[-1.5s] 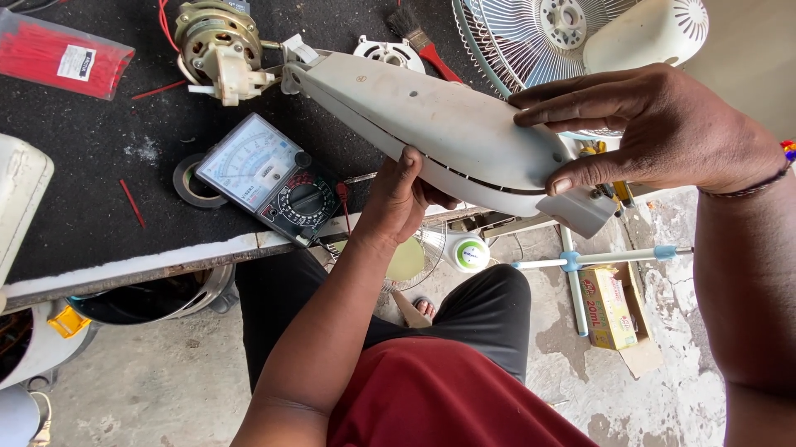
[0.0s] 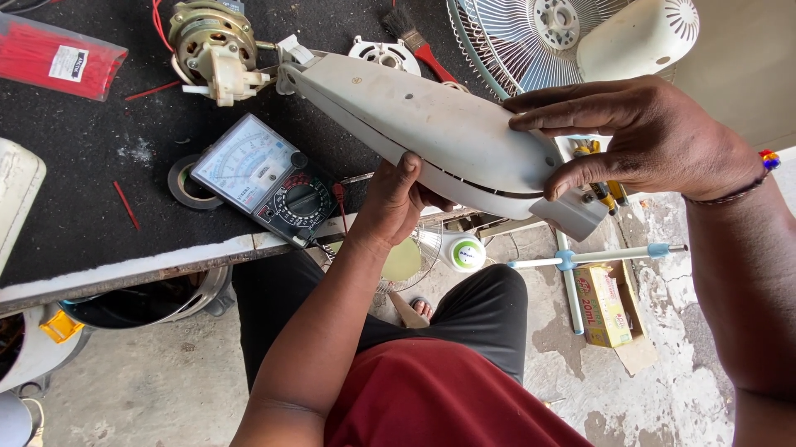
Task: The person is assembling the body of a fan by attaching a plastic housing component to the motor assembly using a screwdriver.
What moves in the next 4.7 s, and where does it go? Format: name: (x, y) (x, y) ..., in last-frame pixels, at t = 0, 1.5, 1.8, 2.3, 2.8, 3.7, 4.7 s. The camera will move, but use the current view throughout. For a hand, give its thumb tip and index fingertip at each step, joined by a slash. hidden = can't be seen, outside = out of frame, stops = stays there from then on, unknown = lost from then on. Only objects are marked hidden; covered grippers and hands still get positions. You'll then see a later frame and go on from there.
white plastic fan neck housing: (442, 137) (445, 132) (443, 133) (443, 133) (436, 141) (422, 167) (404, 186)
left hand: (414, 161)/(429, 127) (414, 153)/(434, 129) (414, 156)/(434, 130) (413, 155)/(435, 130) (409, 165)/(429, 139) (400, 185)/(419, 171) (417, 219)/(386, 231)
right hand: (562, 199)/(522, 124) (563, 176)/(568, 155) (561, 182)/(565, 157) (556, 184)/(564, 153) (545, 206)/(551, 182) (507, 227)/(506, 183) (480, 262)/(483, 213)

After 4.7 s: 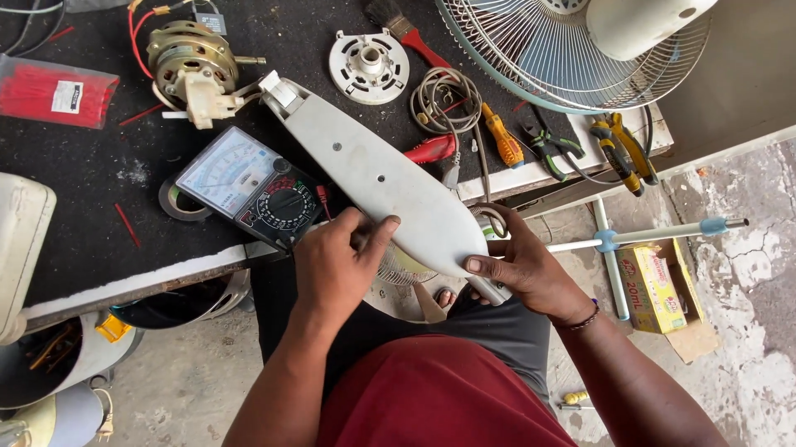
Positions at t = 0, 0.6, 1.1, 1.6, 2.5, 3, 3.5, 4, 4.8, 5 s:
white plastic fan neck housing: (386, 189) (380, 189) (372, 189) (373, 188) (368, 187) (371, 190) (370, 187) (372, 191) (369, 187) (366, 184)
red-handled screwdriver: (427, 151) (427, 151) (427, 151) (411, 156) (433, 98) (544, 130) (440, 132) (414, 165) (379, 150) (367, 131)
left hand: (399, 224)/(371, 237) (425, 254)/(461, 236) (418, 243)/(448, 234) (427, 250)/(442, 234) (430, 247)/(434, 232) (429, 247)/(439, 236) (431, 248)/(440, 233) (433, 254)/(438, 240) (431, 255)/(435, 238) (413, 251)/(438, 235)
right hand: (469, 265)/(478, 209) (459, 273)/(469, 219) (501, 244)/(488, 212) (427, 162)/(417, 134) (438, 120)/(444, 90) (561, 117)/(578, 80) (411, 136)/(418, 122) (389, 192)/(397, 127) (380, 156)/(345, 119) (364, 159)/(345, 84)

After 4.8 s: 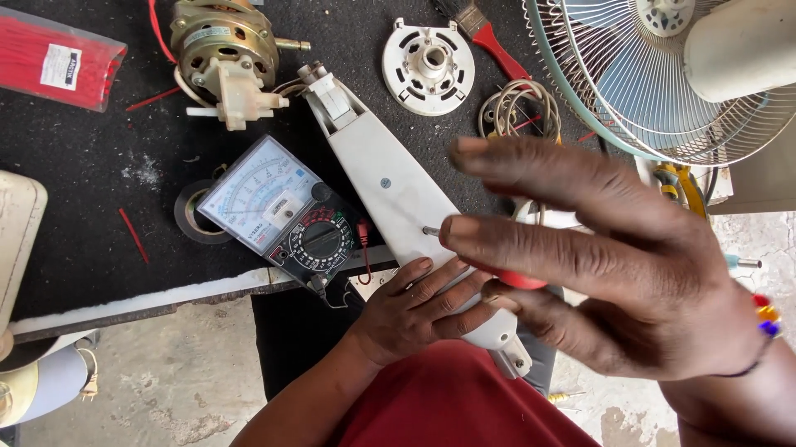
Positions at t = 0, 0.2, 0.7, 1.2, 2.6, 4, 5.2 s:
red-handled screwdriver: (504, 272) (489, 250) (498, 276) (510, 291) (492, 290) (485, 282) (487, 279)
left hand: (480, 312)/(493, 300) (464, 309)/(496, 299) stops
right hand: (518, 298)/(471, 233) (490, 292)/(479, 186) (469, 279)/(485, 170) (470, 276)/(484, 178) (469, 267)/(463, 195) (441, 281)/(456, 179) (436, 276)/(463, 179)

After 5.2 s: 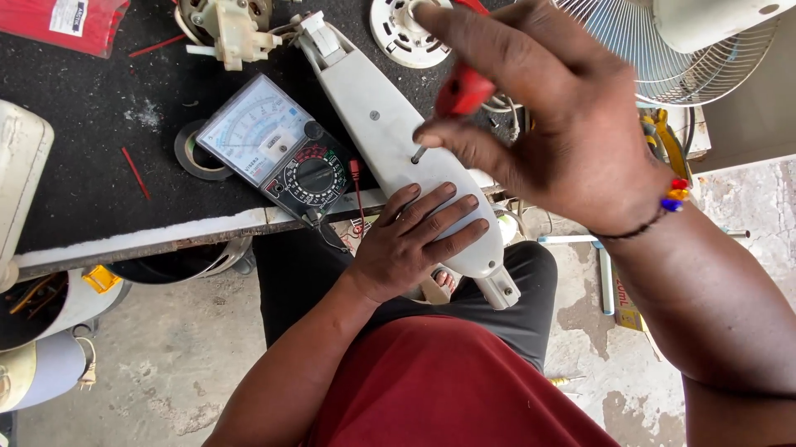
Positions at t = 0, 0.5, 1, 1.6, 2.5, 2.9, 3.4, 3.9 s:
red-handled screwdriver: (456, 99) (451, 105) (455, 105) (449, 116) (455, 110) (605, 88) (695, 262) (620, 300)
right hand: (416, 134)/(432, 17) (435, 136)/(438, 23) (410, 136)/(421, 33) (429, 132)/(410, 49) (415, 135)/(435, 77) (542, 106)/outside (687, 252)/(710, 244) (593, 314)/(681, 303)

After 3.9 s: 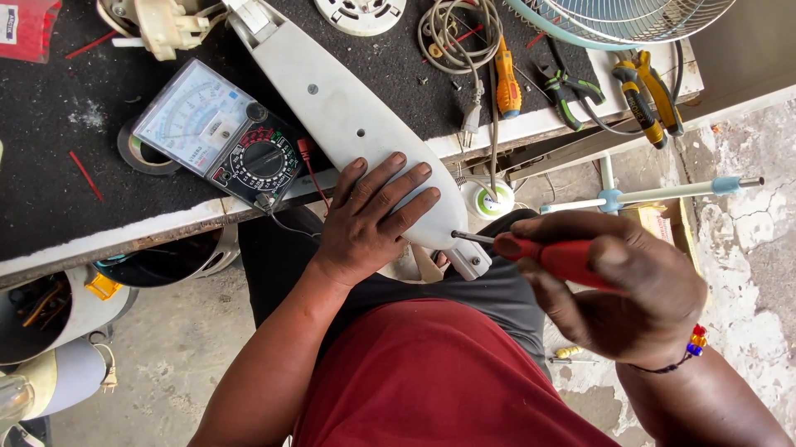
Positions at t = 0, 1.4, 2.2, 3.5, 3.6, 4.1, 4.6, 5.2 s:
red-handled screwdriver: (553, 256) (547, 243) (534, 248) (521, 232) (512, 244) (517, 248) (517, 244) (518, 232)
right hand: (539, 275)/(597, 250) (531, 262)/(583, 196) (525, 289)/(530, 236) (492, 260)/(519, 212) (522, 284)/(504, 213) (494, 259)/(514, 207) (559, 290)/(501, 267) (501, 285)/(514, 204)

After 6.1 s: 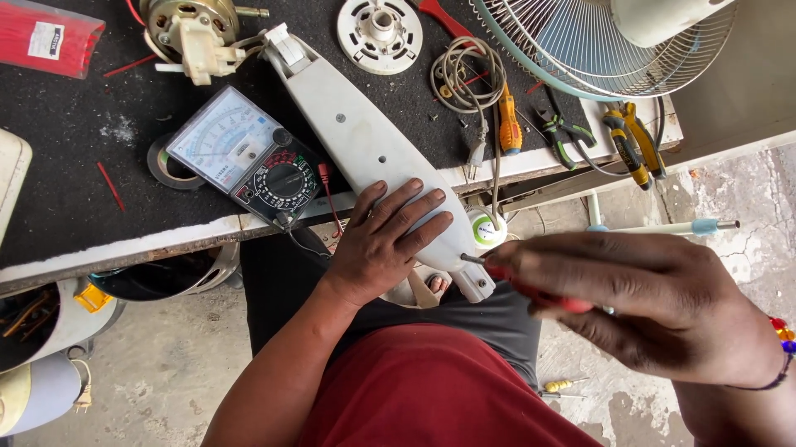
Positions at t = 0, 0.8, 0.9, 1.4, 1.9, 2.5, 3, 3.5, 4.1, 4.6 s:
red-handled screwdriver: (531, 283) (536, 256) (532, 264) (534, 275) (535, 272) (536, 248) (534, 247) (542, 262) (531, 274) (530, 267)
right hand: (563, 315)/(524, 266) (515, 275)/(555, 216) (519, 301)/(532, 237) (558, 314)/(533, 250) (533, 306)/(529, 241) (522, 282)/(557, 212) (521, 284)/(555, 207) (514, 292)/(546, 214) (566, 307)/(526, 255) (553, 300)/(523, 238)

